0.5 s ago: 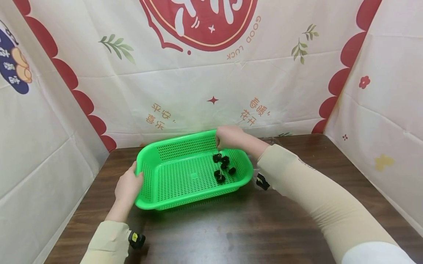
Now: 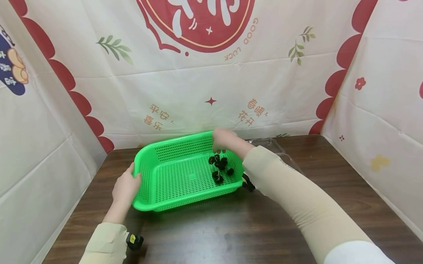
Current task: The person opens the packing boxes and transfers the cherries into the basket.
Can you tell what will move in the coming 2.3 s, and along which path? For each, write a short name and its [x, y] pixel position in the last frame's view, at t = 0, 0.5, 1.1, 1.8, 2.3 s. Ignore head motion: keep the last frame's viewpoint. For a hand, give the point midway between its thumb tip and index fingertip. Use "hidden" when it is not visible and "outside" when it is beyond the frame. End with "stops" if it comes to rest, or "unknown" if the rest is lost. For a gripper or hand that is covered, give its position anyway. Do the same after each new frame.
right hand: [223, 152] [221, 152] [220, 151] [223, 151] [231, 148]

